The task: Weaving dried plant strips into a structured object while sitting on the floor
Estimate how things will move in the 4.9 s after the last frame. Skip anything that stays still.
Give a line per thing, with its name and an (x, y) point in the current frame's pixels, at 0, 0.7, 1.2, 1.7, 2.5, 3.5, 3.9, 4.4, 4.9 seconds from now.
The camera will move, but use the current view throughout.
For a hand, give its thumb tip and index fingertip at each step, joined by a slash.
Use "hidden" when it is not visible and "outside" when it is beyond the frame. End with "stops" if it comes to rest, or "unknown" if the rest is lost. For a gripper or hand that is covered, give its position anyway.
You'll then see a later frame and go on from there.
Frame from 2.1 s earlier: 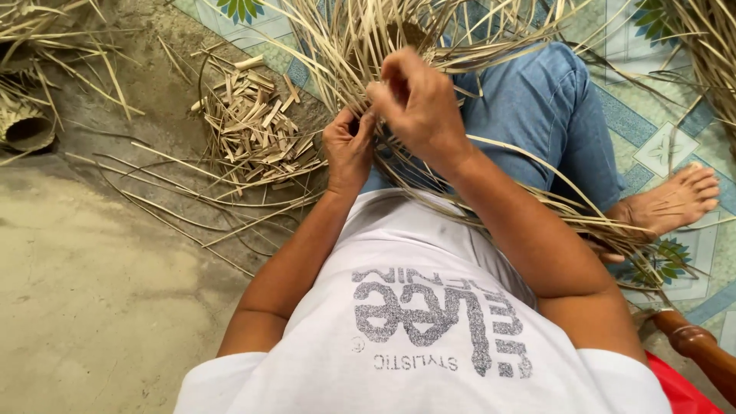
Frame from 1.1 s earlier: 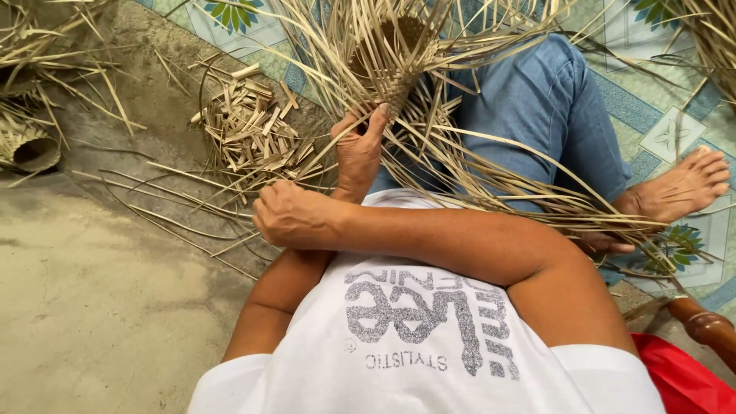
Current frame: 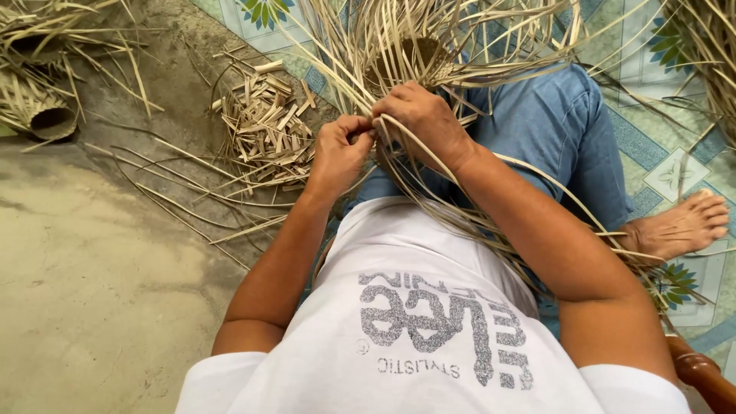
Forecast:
partly woven straw basket with long loose strips: (400, 83) (407, 80) (409, 75) (404, 84) (407, 92) (410, 91) (399, 103) (403, 81) (397, 80)
left hand: (372, 138)/(379, 136) (383, 133)/(386, 122) (379, 132)/(381, 124) (382, 124)/(384, 123) (383, 128)/(385, 131) (392, 127)/(393, 139) (395, 134)/(393, 138) (391, 126)/(384, 121) (389, 129)/(382, 119)
right hand: (375, 118)/(374, 117) (380, 130)/(376, 126) (357, 99)/(350, 100) (383, 145)/(380, 145) (395, 138)/(393, 142) (399, 152)/(399, 153) (348, 61)/(346, 63) (405, 129)/(393, 118) (393, 119)/(389, 110)

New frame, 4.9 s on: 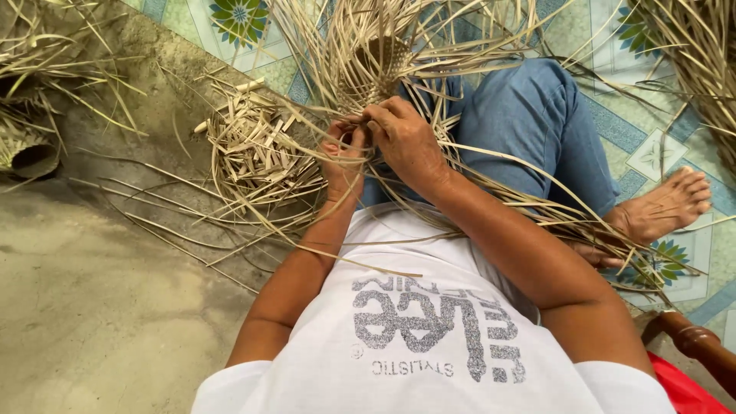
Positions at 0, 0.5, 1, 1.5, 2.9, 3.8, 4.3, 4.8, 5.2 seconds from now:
partly woven straw basket with long loose strips: (370, 80) (379, 83) (370, 79) (373, 100) (382, 76) (377, 84) stops
left hand: (368, 130)/(359, 121) (373, 115)/(364, 120) (358, 97)/(350, 101) (191, 16)/(220, 26) (384, 106)/(384, 119) (351, 132)/(350, 139) (351, 137)/(356, 140) (348, 128)/(352, 121) (355, 126)/(358, 118)
right hand: (368, 120)/(363, 111) (377, 162)/(370, 126) (405, 216)/(390, 201) (644, 234)/(659, 234) (268, 202)/(269, 202) (368, 125)/(365, 114) (347, 128)/(352, 120) (352, 118)/(347, 111) (368, 131)/(361, 132)

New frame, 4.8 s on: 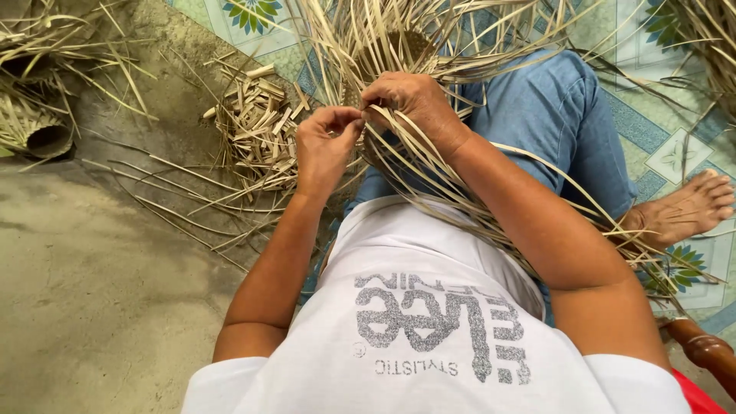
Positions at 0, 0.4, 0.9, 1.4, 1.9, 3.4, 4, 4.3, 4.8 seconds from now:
left hand: (359, 125)/(363, 118) (366, 123)/(370, 115) (371, 122)/(370, 111) (374, 116)/(378, 113) (380, 122)/(380, 117) (379, 121)/(379, 113) (376, 107)/(377, 106) (389, 114)/(385, 114) (386, 107)/(387, 105)
right hand: (364, 115)/(360, 108) (380, 129)/(373, 130) (362, 93)/(358, 83) (377, 131)/(375, 133) (360, 100)/(357, 95) (385, 106)/(382, 102) (392, 119)/(384, 124) (367, 87)/(368, 85) (400, 110)/(387, 102)

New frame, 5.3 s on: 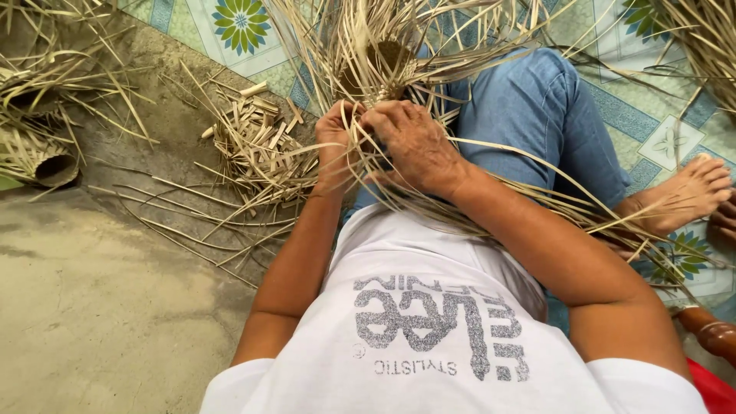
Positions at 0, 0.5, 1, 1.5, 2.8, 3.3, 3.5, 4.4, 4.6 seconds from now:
partly woven straw basket with long loose strips: (375, 80) (374, 94) (367, 97) (372, 94) (371, 98) (371, 96) (372, 93) (371, 86) (370, 87)
left hand: (374, 112)/(366, 114) (300, 39)/(295, 38) (223, 47)/(242, 57) (375, 124)/(377, 139) (351, 147)/(344, 140) (352, 146)/(357, 146) (345, 142)/(349, 141) (360, 132)/(358, 128) (359, 130)/(355, 122)
right hand: (365, 172)/(363, 120) (439, 225)/(436, 223) (688, 228)/(704, 223) (428, 125)/(415, 120) (408, 123)/(406, 110) (358, 136)/(360, 131) (350, 131)/(350, 127) (349, 116)/(353, 118) (340, 94)/(334, 91)

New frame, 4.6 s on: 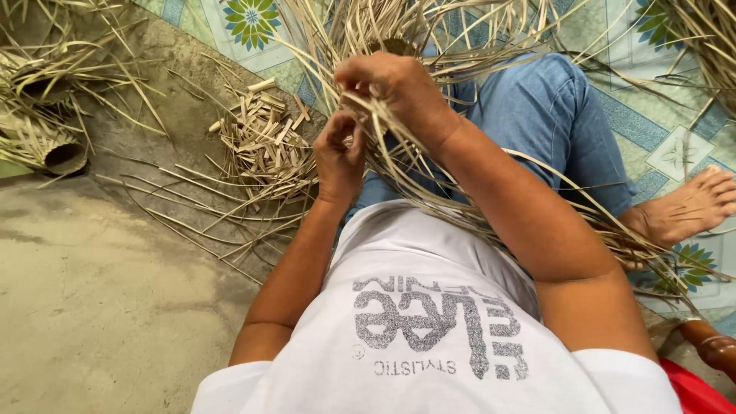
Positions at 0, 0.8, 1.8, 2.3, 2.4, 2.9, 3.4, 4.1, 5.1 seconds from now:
partly woven straw basket with long loose strips: (382, 83) (382, 78) (379, 79) (384, 82) (387, 80) (396, 85) (397, 79) (422, 88) (412, 104)
left hand: (369, 126)/(365, 118) (376, 122)/(377, 126) (379, 119)/(373, 112) (372, 116)/(378, 119) (372, 116)/(377, 118) (391, 134)/(387, 134) (397, 117)/(394, 115) (428, 111)/(419, 124) (423, 137)/(423, 122)
right hand: (351, 89)/(345, 86) (351, 104)/(348, 93) (368, 107)/(370, 103) (386, 115)/(386, 109) (382, 118)/(380, 115) (350, 82)/(347, 88) (395, 117)/(398, 115) (428, 212)/(429, 196) outside

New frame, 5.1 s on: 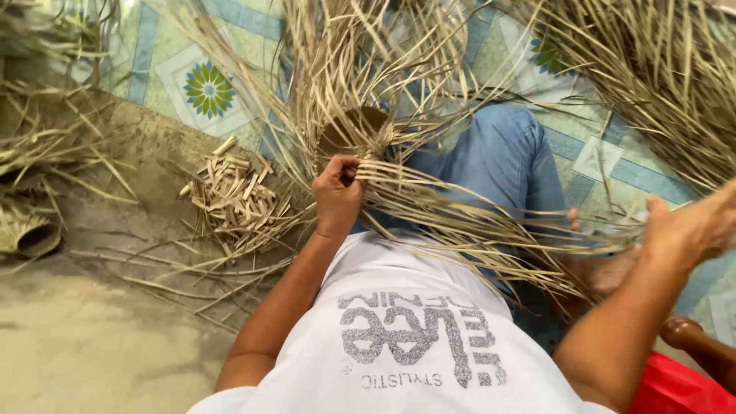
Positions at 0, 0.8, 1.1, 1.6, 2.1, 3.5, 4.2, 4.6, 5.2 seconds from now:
partly woven straw basket with long loose strips: (354, 147) (328, 147) (329, 136) (320, 138) (330, 139) (323, 148) (328, 152) stops
right hand: (658, 203)/outside (380, 212)/(380, 211) (374, 210)/(375, 210) (339, 160)/(333, 154) (248, 227)/(250, 223) (317, 180)/(318, 178) (322, 175)/(317, 170) (329, 187)/(322, 188) (331, 189)/(329, 187)

